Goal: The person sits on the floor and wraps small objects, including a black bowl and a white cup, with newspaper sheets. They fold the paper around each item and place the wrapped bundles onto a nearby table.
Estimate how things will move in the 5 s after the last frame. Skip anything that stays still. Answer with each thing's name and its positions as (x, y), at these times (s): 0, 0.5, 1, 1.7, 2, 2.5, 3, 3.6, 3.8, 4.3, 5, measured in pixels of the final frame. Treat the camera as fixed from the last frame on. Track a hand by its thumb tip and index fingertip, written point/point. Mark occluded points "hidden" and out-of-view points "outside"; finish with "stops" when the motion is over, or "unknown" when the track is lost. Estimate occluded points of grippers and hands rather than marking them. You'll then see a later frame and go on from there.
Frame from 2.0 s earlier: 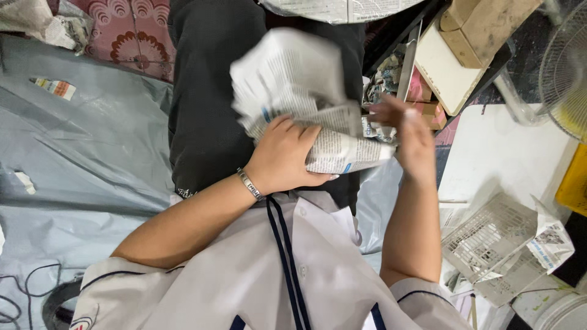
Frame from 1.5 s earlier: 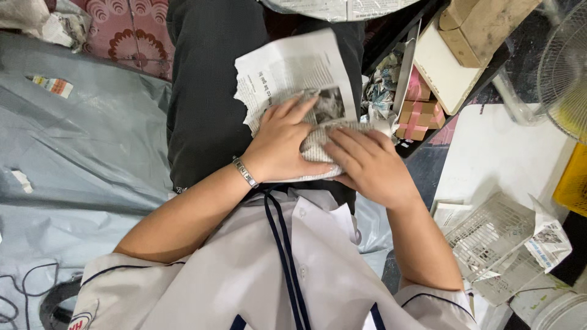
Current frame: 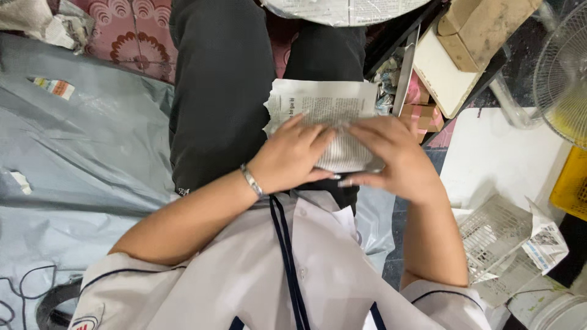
newspaper-wrapped bundle: (328, 124) (320, 129) (320, 148) (347, 152) (339, 166) (331, 195) (323, 203) (323, 217) (325, 201) (319, 176) (320, 166)
left hand: (330, 179)/(334, 129) (330, 170)/(326, 132) (327, 155)/(354, 135) (340, 194)/(333, 124) (335, 211)/(332, 128) (323, 244)/(332, 156) (318, 250)/(342, 170) (310, 252)/(342, 183) (313, 237)/(336, 153) (323, 197)/(317, 138) (330, 198)/(319, 137)
right hand: (347, 185)/(346, 129) (331, 164)/(327, 113) (340, 137)/(337, 132) (354, 134)/(334, 137) (362, 171)/(349, 159) (343, 260)/(352, 225) (343, 244)/(340, 224) (352, 221)/(339, 205) (352, 251)/(345, 209) (342, 178)/(365, 169) (311, 200)/(320, 179)

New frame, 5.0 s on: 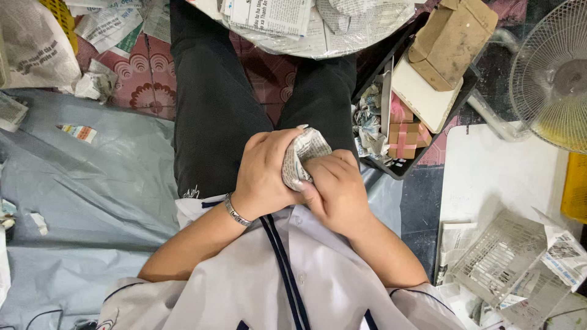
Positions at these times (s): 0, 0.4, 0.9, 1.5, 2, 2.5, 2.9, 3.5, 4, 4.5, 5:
newspaper-wrapped bundle: (304, 158) (305, 161) (298, 155) (311, 145) (293, 199) (293, 209) (286, 205) (288, 196) (287, 201) (278, 198) (289, 186)
left hand: (318, 189)/(299, 131) (317, 185)/(308, 132) (310, 176)/(309, 145) (302, 194)/(314, 139) (285, 234)/(303, 193) (287, 232)/(303, 199) (287, 230)/(301, 204) (293, 223)/(305, 190) (295, 229)/(300, 194) (280, 225)/(247, 143) (276, 228)/(268, 166)
right hand: (297, 187)/(304, 169) (296, 186)/(310, 165) (295, 183)/(312, 128) (299, 199)/(354, 179) (324, 226)/(320, 152) (289, 209)/(270, 198) (292, 255)/(274, 189) (295, 186)/(294, 163) (287, 215)/(275, 168) (280, 222)/(269, 178) (295, 191)/(287, 164)

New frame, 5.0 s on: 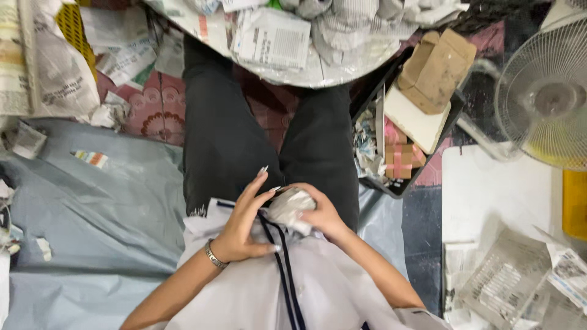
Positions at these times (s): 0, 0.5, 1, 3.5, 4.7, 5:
newspaper-wrapped bundle: (292, 209) (308, 188) (303, 172) hidden hidden hidden
left hand: (280, 248)/(273, 190) (318, 214)/(304, 169) (314, 198)/(301, 158) outside (249, 96)/(248, 85) (250, 95)/(245, 80)
right hand: (298, 214)/(290, 188) (332, 165)/(296, 160) (326, 130)/(263, 136) (348, 129)/(348, 118) (351, 124)/(354, 115) (351, 123)/(353, 114)

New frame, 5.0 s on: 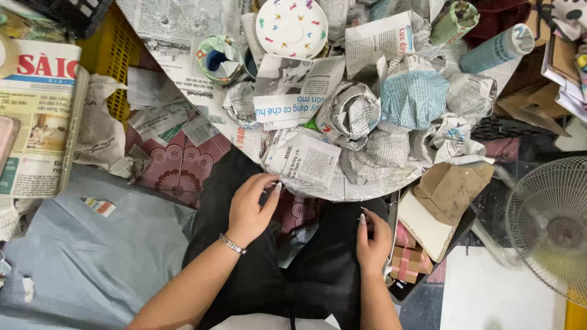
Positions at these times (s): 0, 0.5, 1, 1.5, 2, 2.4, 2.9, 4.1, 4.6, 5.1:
newspaper sheet with blue headline: (295, 91) (295, 91) (257, 85) (306, 206) (316, 241) (294, 267) (352, 255) (355, 267) (350, 271) (337, 264)
small clear glass: hidden hidden (160, 14) (160, 14) (160, 14) (160, 14) (160, 14) (160, 14) (164, 13) (312, 238)
left hand: (276, 189)/(275, 175) (275, 115)/(249, 80) (227, 126)/(231, 142) (290, 238)/(273, 250) (308, 284)/(301, 284) (302, 304)/(302, 309) (291, 301)/(294, 310) (177, 110)/(172, 96) (167, 21)/(153, 13) (279, 244)/(272, 239)
right hand: (362, 218)/(365, 210) (361, 218)/(365, 212) (363, 221)/(367, 215) (306, 261)/(323, 226) (311, 296)/(356, 247) outside/(338, 283) (372, 275)/(367, 276) (395, 262)/(397, 255) (379, 275)/(392, 259) (371, 250)/(387, 245)

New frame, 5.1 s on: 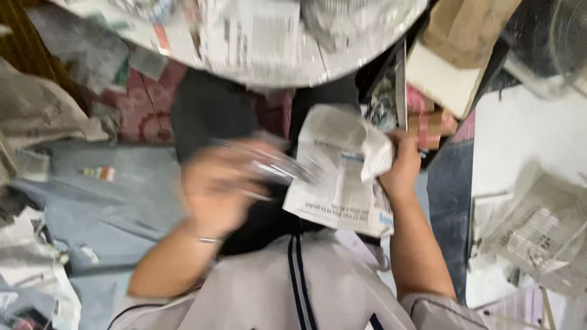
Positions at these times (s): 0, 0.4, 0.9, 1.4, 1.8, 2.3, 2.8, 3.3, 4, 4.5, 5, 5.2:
newspaper sheet with blue headline: (339, 171) (352, 158) (343, 150) (345, 163) (340, 171) (342, 168) (347, 181) (340, 184) (341, 173) (342, 179) (331, 161) (335, 175)
small clear glass: (280, 167) (342, 205) (351, 203) (341, 194) hidden hidden hidden hidden hidden hidden hidden hidden
left hand: (248, 184)/(238, 181) (336, 195)/(330, 191) (340, 192)/(329, 194) (325, 195)/(308, 178) (334, 211)/(344, 196) (338, 208)/(339, 193) (340, 194)/(346, 185) (334, 214)/(344, 197) (344, 197)/(350, 181) (342, 218)/(341, 192) (332, 198)/(333, 187) (336, 195)/(336, 179)
right hand: (374, 147)/(391, 136) (386, 142)/(400, 130) (412, 177)/(460, 181) (347, 233)/(343, 196) (356, 201)/(350, 188) (367, 196)/(357, 172) (358, 208)/(357, 196) (358, 190)/(362, 173) (348, 200)/(349, 185) (350, 206)/(350, 185) (353, 193)/(363, 177) (341, 206)/(347, 186)

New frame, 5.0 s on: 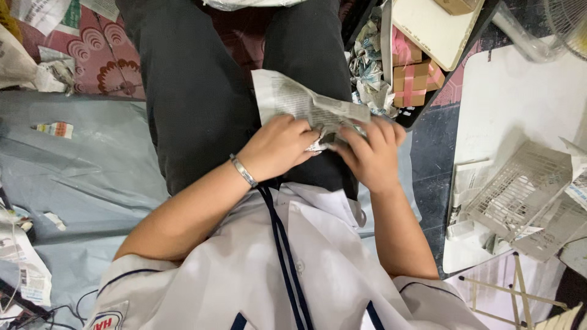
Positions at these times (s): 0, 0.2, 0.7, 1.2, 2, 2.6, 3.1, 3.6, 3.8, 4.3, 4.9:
newspaper sheet with blue headline: (310, 112) (314, 128) (312, 115) (305, 106) (286, 106) (258, 121) (298, 193) (307, 179) (311, 190) (296, 157) (310, 176)
left hand: (311, 153)/(312, 141) (314, 149)/(315, 133) (304, 149)/(308, 123) (300, 150)/(304, 119) (292, 140)/(276, 136) (310, 142)/(315, 129) (311, 194)/(299, 174) (324, 190)/(319, 174) (322, 207)/(325, 187) (310, 176)/(303, 161) (316, 166)/(301, 162)
right hand: (333, 148)/(343, 129) (320, 162)/(326, 139) (321, 133)/(321, 113) (321, 133)/(321, 110) (320, 112)/(322, 103) (308, 158)/(301, 144) (307, 226)/(322, 216) (312, 195)/(318, 184) (322, 191)/(335, 157) (310, 205)/(305, 164) (313, 170)/(297, 137)

